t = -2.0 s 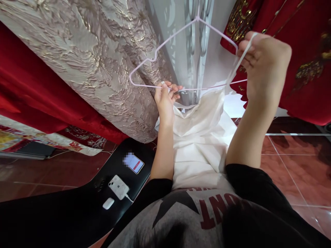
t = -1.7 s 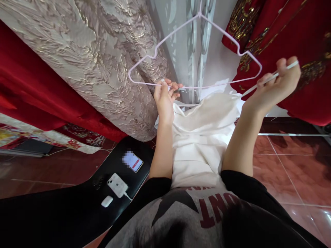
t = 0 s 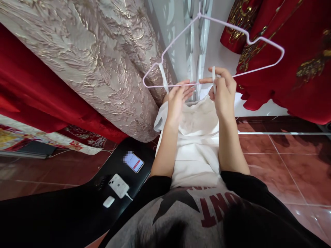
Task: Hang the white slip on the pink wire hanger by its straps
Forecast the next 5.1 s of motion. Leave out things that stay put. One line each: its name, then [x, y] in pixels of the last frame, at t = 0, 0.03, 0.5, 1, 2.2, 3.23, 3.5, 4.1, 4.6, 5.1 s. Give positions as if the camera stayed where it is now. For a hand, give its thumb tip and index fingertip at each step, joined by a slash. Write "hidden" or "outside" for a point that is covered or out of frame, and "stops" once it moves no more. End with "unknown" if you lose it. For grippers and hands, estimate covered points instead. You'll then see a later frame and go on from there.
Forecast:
pink wire hanger: [208, 55] [207, 55] [202, 56] [200, 57] [201, 56] [200, 57] [198, 57] [195, 59] [199, 58] [205, 57]
left hand: [185, 85]/[190, 83] [184, 85]/[189, 84] [180, 87]/[182, 88] [178, 86]/[181, 89] [187, 90]/[193, 87] [129, 83]/[117, 76] [159, 84]/[162, 79] [164, 81]/[169, 82] [169, 85]/[171, 84] [146, 92]/[145, 84]
right hand: [213, 74]/[209, 72] [216, 74]/[211, 70] [263, 64]/[269, 56] [242, 63]/[247, 58] [193, 90]/[189, 77] [193, 95]/[190, 96] [190, 94]/[187, 89] [231, 60]/[231, 52] [235, 72]/[237, 71] [212, 78]/[218, 75]

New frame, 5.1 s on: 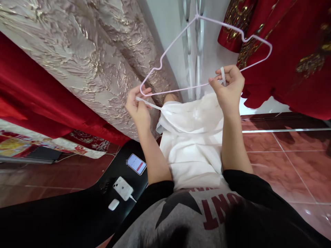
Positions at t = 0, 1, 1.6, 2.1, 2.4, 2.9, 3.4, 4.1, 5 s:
pink wire hanger: [203, 56] [200, 57] [204, 57] [204, 57] [204, 57] [203, 56] [201, 57] [198, 58] [196, 57]
white slip with straps: [194, 141] [197, 140] [203, 136] [201, 138] [201, 138] [198, 142] [195, 141] [195, 140] [200, 141]
left hand: [145, 94]/[144, 87] [189, 82]/[192, 81] [190, 89]/[197, 91] [191, 90]/[197, 92] [190, 89]/[195, 92] [194, 94]/[201, 90] [167, 84]/[158, 69] [127, 78]/[117, 62] [174, 86]/[177, 82]
right hand: [211, 77]/[217, 74] [209, 77]/[207, 78] [285, 55]/[294, 42] [247, 50]/[253, 34] [239, 65]/[243, 41] [196, 90]/[195, 83] [195, 91]/[193, 90] [194, 90]/[191, 90] [226, 77]/[238, 57]

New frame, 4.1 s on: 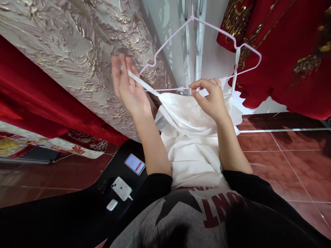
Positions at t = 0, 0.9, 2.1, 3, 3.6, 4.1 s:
pink wire hanger: [197, 58] [195, 57] [197, 58] [208, 55] [204, 56] [214, 52]
white slip with straps: [193, 140] [198, 141] [200, 139] [193, 142] [192, 142] [200, 139]
left hand: [125, 77]/[115, 61] [173, 86]/[175, 82] [177, 86]/[175, 86] [148, 92]/[137, 84] [160, 66]/[155, 66] [193, 91]/[200, 90]
right hand: [192, 90]/[190, 90] [225, 78]/[236, 58] [276, 26]/outside [209, 76]/[210, 77] [204, 83]/[204, 82] [236, 81]/[229, 71]

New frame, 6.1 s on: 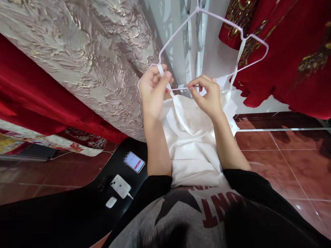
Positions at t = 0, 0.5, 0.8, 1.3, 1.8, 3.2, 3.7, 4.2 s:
pink wire hanger: [202, 54] [200, 54] [199, 53] [193, 55] [194, 56] [196, 55] [206, 52] [203, 53]
white slip with straps: [193, 140] [194, 141] [198, 138] [200, 139] [200, 138] [194, 141] [201, 136] hidden
left hand: [169, 72]/[167, 67] [142, 86]/[144, 79] [168, 82]/[177, 77] [164, 82]/[172, 78] [165, 82]/[172, 80] [168, 70]/[171, 64] [195, 85]/[197, 89] [194, 86]/[197, 90]
right hand: [190, 87]/[188, 89] [189, 89]/[186, 91] [226, 75]/[225, 66] [234, 58]/[230, 62] [270, 65]/[274, 59] [208, 80]/[211, 77] [257, 66]/[249, 54] unknown

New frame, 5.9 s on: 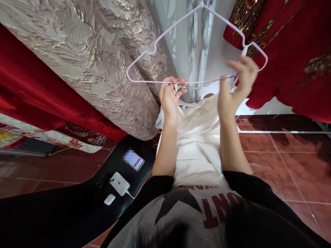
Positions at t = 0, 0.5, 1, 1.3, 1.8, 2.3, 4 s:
pink wire hanger: [199, 52] [197, 52] [199, 52] [197, 53] [202, 53] [200, 52] [211, 51]
left hand: [172, 81]/[179, 79] [170, 83]/[176, 85] [172, 83]/[175, 85] [174, 83]/[177, 84] [137, 77]/[125, 69] [147, 73]/[132, 59] [194, 87]/[200, 89]
right hand: [223, 78]/[225, 65] [231, 62]/[230, 65] unknown

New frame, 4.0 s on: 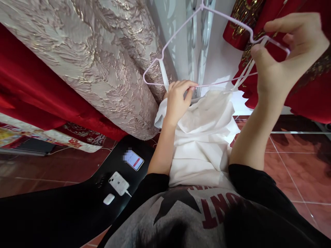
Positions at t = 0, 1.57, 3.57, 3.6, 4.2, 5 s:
pink wire hanger: [211, 51] [205, 53] [197, 52] [199, 52] [203, 51] [202, 50]
white slip with straps: [202, 136] [196, 142] [199, 141] [200, 141] [195, 141] [195, 140]
left hand: [194, 87]/[199, 89] [143, 82]/[139, 73] [171, 80]/[174, 82] [171, 80]/[174, 82] [138, 81]/[141, 74] [158, 55]/[159, 65]
right hand: [252, 48]/[259, 28] [199, 87]/[196, 87] [249, 78]/[253, 66] [252, 78]/[260, 65] [250, 69]/[279, 49] [247, 95]/[247, 93]

